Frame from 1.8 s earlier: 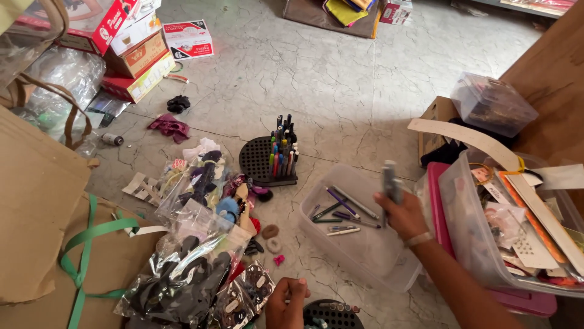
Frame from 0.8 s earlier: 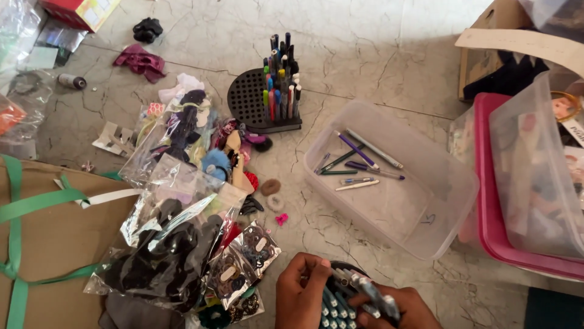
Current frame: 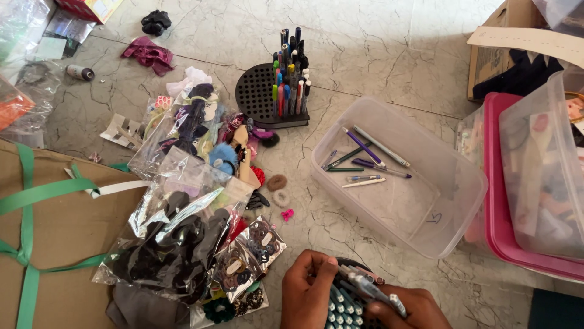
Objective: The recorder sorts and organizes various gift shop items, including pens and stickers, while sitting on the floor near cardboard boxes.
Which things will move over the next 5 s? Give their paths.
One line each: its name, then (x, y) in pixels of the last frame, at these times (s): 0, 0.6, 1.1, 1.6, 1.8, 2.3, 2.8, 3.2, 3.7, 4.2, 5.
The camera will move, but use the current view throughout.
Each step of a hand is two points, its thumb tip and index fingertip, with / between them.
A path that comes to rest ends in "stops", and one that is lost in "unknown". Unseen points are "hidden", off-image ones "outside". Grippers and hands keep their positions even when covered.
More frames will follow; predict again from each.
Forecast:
grey-blue pen with silver cap: hidden hidden (361, 298) (350, 309) (346, 300) (344, 291) (341, 294) hidden hidden hidden hidden
grey-blue pen with silver cap: (367, 287) (427, 274) (381, 283) (414, 274) (404, 275) (401, 276) (397, 277) (395, 278) (357, 278) (318, 290) (321, 272)
grey-blue pen with silver cap: (398, 305) (440, 294) (410, 309) (437, 302) (429, 302) (426, 300) (423, 301) (419, 302) (415, 296) (434, 299) (415, 293)
left hand: (333, 261)/(332, 269) (333, 262)/(332, 269) (370, 309)/(366, 295) (360, 319)/(353, 305) (355, 309)/(355, 295) (346, 298)/(342, 280) (338, 301)/(336, 286) (347, 305)/(345, 297) (351, 296)/(346, 283) (316, 266)/(307, 280) (329, 279)/(321, 272)
right hand: (374, 305)/(366, 300) (400, 291)/(406, 310) (381, 308)/(367, 300) (412, 288)/(401, 289) (405, 287)/(396, 291) (398, 285)/(395, 288) (393, 285)/(392, 286) (392, 290)/(385, 286) (386, 296)/(381, 288) (404, 290)/(393, 286) (421, 282)/(409, 280)

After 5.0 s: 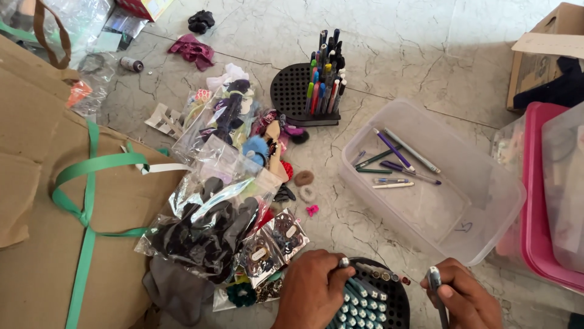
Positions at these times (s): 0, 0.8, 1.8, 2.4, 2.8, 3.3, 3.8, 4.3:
grey-blue pen with silver cap: (438, 297) (443, 312) (354, 281) (353, 282) hidden hidden hidden hidden
silver-grey pen: (412, 151) (412, 151) (412, 151) (412, 151) (412, 151) (412, 151) (423, 176) (402, 159)
left hand: (352, 271)/(344, 264) (326, 291)/(339, 273) (354, 288)/(351, 275) (359, 291)/(344, 286) (349, 292)/(341, 284) (360, 292)/(352, 288) (349, 265)/(340, 253) (345, 254)/(338, 247)
right hand: (444, 287)/(432, 283) (462, 308)/(451, 299) (356, 289)/(357, 275) (362, 295)/(348, 273) (427, 225)/(423, 211) (418, 170)/(419, 159) (427, 187)/(436, 190) (442, 178)/(442, 170)

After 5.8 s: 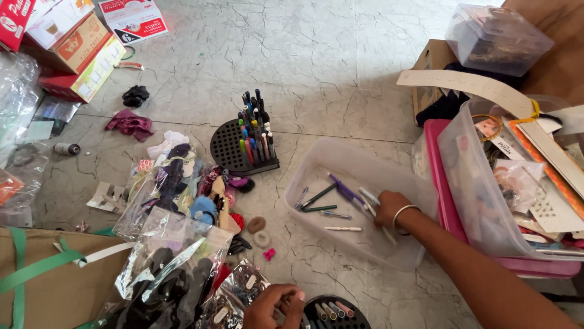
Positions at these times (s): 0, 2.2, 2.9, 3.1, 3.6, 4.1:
silver-grey pen: (371, 198) outside outside outside (388, 311) (334, 328)
left hand: (301, 294)/(296, 290) (303, 299)/(304, 294) (308, 308)/(308, 301) outside/(321, 318) (318, 317)/(317, 315) (314, 316)/(317, 310)
right hand: (376, 223)/(383, 213) outside outside outside (379, 317)/(372, 309) outside/(340, 323)

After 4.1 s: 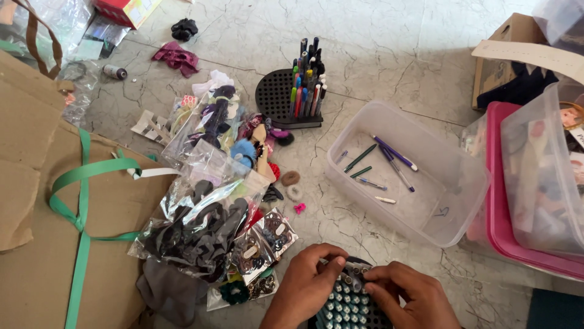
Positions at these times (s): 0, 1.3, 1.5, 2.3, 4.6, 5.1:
left hand: (344, 261)/(345, 258) (344, 261)/(345, 255) (346, 263)/(348, 256) (358, 265)/(353, 262) (312, 233)/(328, 244) (323, 247)/(330, 246)
right hand: (367, 289)/(366, 273) (369, 290)/(371, 286) (361, 292)/(367, 290) (369, 297)/(359, 282) unknown

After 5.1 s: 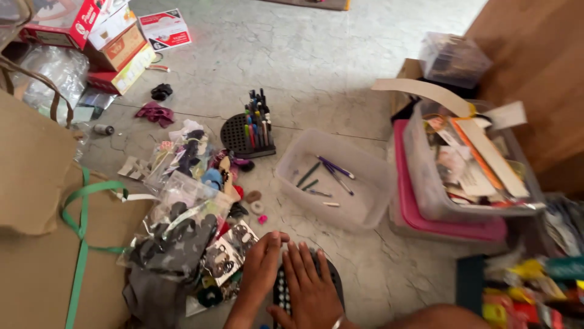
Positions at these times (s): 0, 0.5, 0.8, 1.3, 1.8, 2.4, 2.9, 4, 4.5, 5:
left hand: (274, 236)/(284, 239) (276, 261)/(287, 253) (268, 261)/(284, 256) (288, 282)/(292, 258) (313, 298)/(301, 254) (316, 298)/(299, 251) (317, 296)/(300, 251) (313, 295)/(285, 252) (305, 285)/(278, 249) (307, 281)/(278, 243)
right hand: (270, 307)/(289, 254) outside/(296, 300) (281, 314)/(300, 267) (282, 308)/(297, 262) (297, 305)/(302, 262) outside outside outside (307, 289)/(312, 260) outside

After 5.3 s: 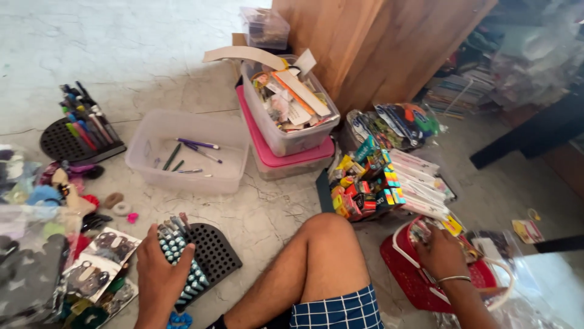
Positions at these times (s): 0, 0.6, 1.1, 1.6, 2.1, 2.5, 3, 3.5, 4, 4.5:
red plastic basket with white handles: (438, 267) (445, 259) (438, 262) (434, 271) (434, 269) (428, 264) (426, 265) stops
bundle of colourful pen packets: (425, 238) (428, 236) (426, 234) (428, 236) (436, 243) (430, 246) (438, 251) (480, 239) (304, 203) (243, 207)
right hand: (417, 245)/(426, 227) (417, 246)/(439, 221) (419, 243)/(437, 218) (424, 242)/(433, 215) (433, 253)/(437, 222) (423, 260)/(436, 231) (433, 261)/(453, 228) (489, 258)/(509, 223) (334, 204)/(322, 197) (263, 202)/(270, 203)

